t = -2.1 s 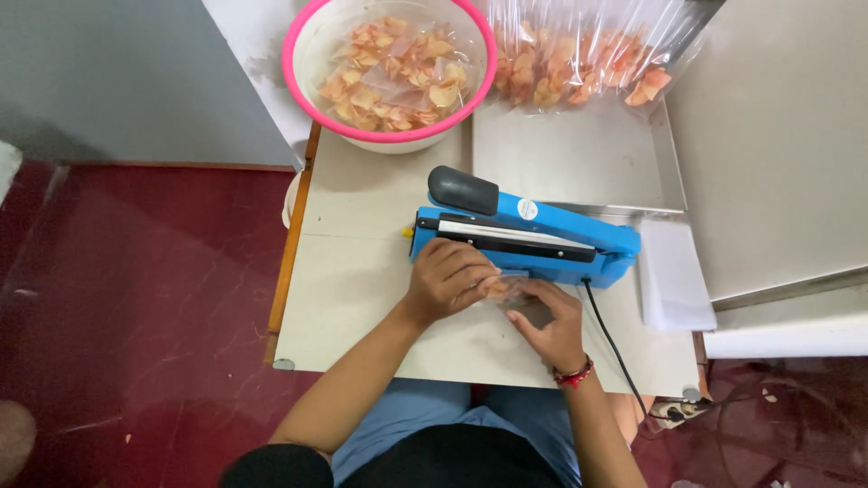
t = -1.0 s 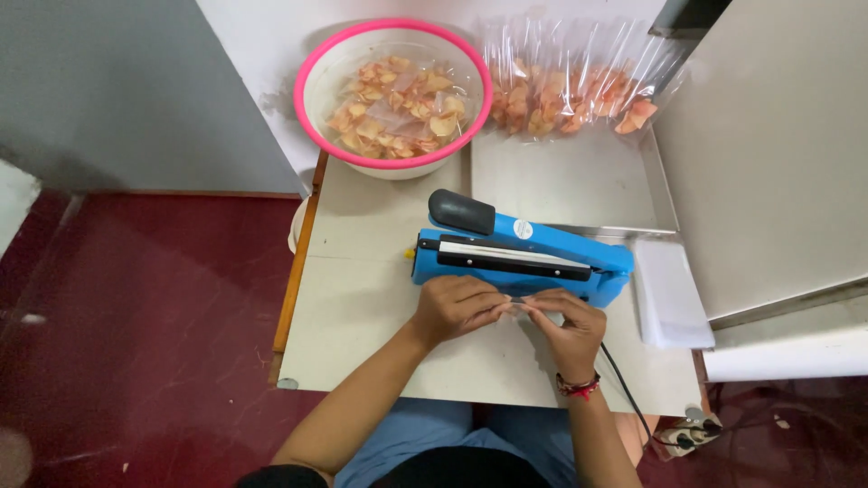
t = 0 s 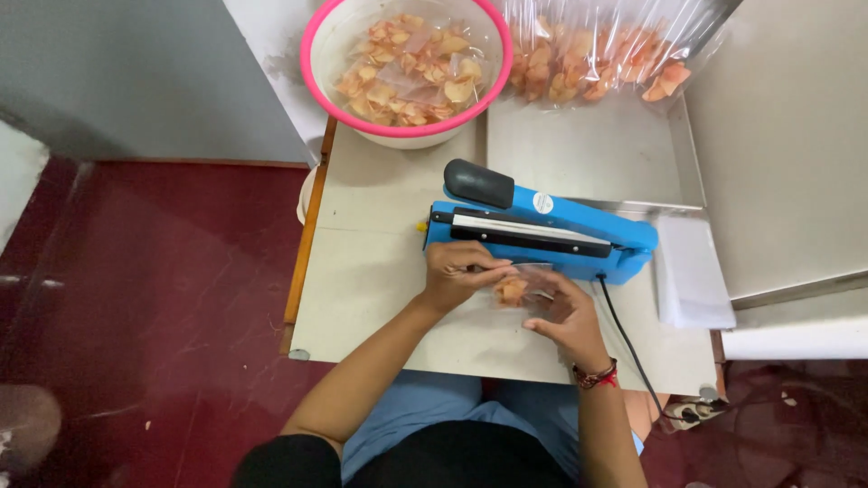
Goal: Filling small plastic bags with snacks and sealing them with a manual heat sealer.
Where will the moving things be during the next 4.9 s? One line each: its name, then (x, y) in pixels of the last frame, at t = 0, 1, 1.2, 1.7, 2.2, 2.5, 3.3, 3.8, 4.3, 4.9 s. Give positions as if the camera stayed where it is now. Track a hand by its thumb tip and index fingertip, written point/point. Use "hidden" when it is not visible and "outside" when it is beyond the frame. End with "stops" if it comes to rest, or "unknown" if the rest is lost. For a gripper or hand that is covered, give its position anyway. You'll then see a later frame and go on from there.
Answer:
small clear bag of chips: (515, 287) (527, 265) (526, 264) (531, 252) stops
left hand: (516, 271)/(511, 265) (458, 189)/(473, 159) (453, 192)/(469, 163) (458, 175)/(471, 153) (449, 180)/(463, 167) (447, 184)/(461, 170) (450, 182)/(458, 178) stops
right hand: (515, 318)/(524, 271) (539, 270)/(535, 257) (533, 270)/(531, 254) (542, 257)/(541, 243) (547, 256)/(544, 250) (541, 258)/(540, 257) stops

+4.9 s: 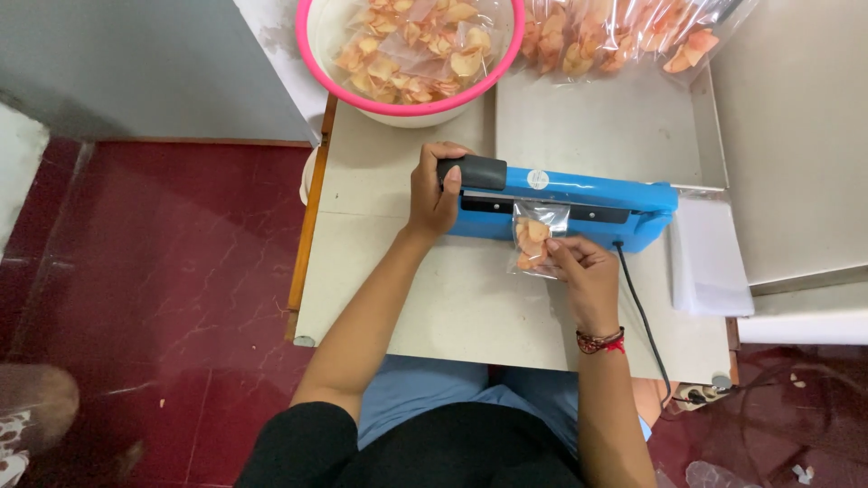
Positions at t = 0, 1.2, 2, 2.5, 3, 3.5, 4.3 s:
small clear bag of chips: (537, 240) (536, 239) (536, 238) (523, 243) (524, 257) (530, 262) (540, 269)
blue heat sealer lever with black grip: (537, 182) (535, 183) (536, 182) (556, 174) stops
left hand: (451, 163)/(458, 159) (451, 163)/(454, 163) (453, 163)/(456, 161) (484, 163)/(459, 103) (525, 258)/(528, 239) (530, 270)/(525, 262) (544, 261)/(541, 264)
right hand: (547, 241)/(546, 239) (566, 240)/(572, 236) (551, 247)/(562, 227) (535, 252)/(542, 236) (531, 258)/(536, 261) (564, 274)/(561, 251) (549, 258)/(548, 257)

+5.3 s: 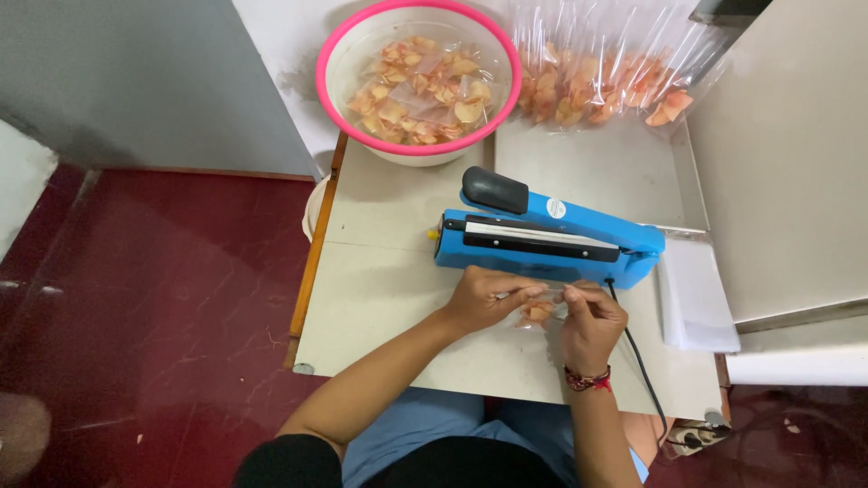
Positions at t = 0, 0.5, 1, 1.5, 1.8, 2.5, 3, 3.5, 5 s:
small clear bag of chips: (538, 308) (536, 310) (528, 303) (538, 307) (537, 307) (537, 305) (538, 299) (385, 207) hidden
left hand: (536, 290)/(544, 288) (536, 287)/(538, 287) (529, 275)/(530, 279) (540, 288)/(546, 285) (543, 291)/(543, 287) (541, 290)/(534, 288) (549, 322)/(543, 271) (417, 211)/(363, 189) (381, 127)/(372, 111)
right hand: (568, 289)/(568, 289) (569, 289)/(567, 291) (563, 290)/(562, 288) (561, 285)/(559, 288) (561, 284)/(559, 289) (566, 284)/(563, 287) (573, 281)/(573, 285) (612, 308)/(621, 278) (689, 109)/(698, 105)

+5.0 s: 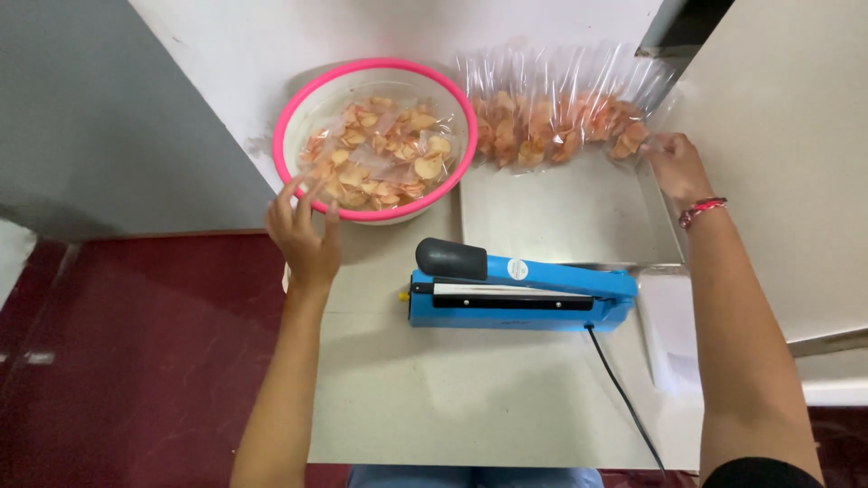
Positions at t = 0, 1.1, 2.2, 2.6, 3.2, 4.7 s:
small clear bag of chips: (632, 137) (654, 152) (516, 346) (514, 354) (514, 362) (492, 356)
left hand: (332, 201)/(323, 185) (337, 256)/(334, 224) (510, 360)/(510, 339) (512, 362)/(513, 345) (501, 352)/(512, 345) (466, 338)/(482, 328)
right hand: (644, 145)/(653, 138) (688, 144)/(682, 136) (530, 350)/(549, 324) (536, 346)/(530, 343) (536, 349)/(530, 348) (509, 361)/(510, 356)

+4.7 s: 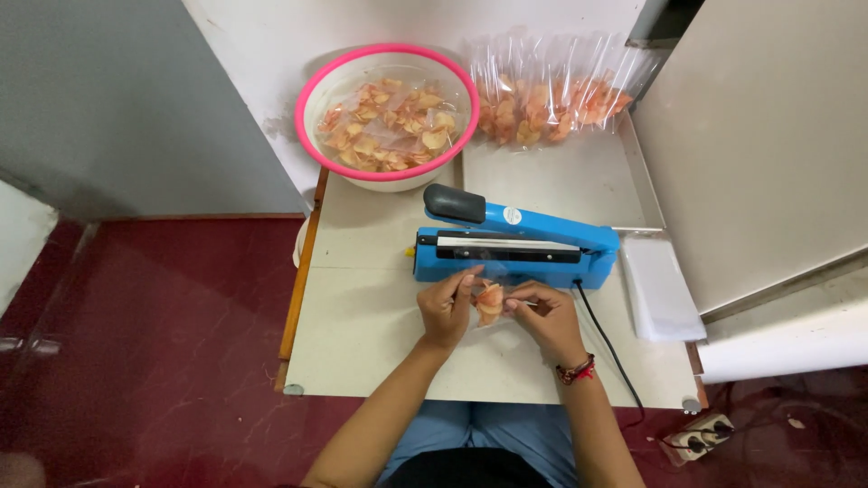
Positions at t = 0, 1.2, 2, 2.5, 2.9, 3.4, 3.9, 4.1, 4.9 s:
small clear bag of chips: (490, 297) (501, 303) (501, 303) (508, 294) (510, 290) stops
left hand: (467, 275)/(481, 268) (488, 281)/(498, 277) (480, 275)/(491, 281) (500, 291)/(497, 276) (507, 295)/(501, 287) (481, 276)/(487, 287) (452, 221)/(459, 200) (443, 233)/(450, 211) (443, 245)/(446, 212)
right hand: (505, 300)/(506, 297) (528, 281)/(514, 301) (521, 273)/(520, 301) (524, 259)/(523, 287) (536, 256)/(530, 284) (521, 284)/(516, 279) stops

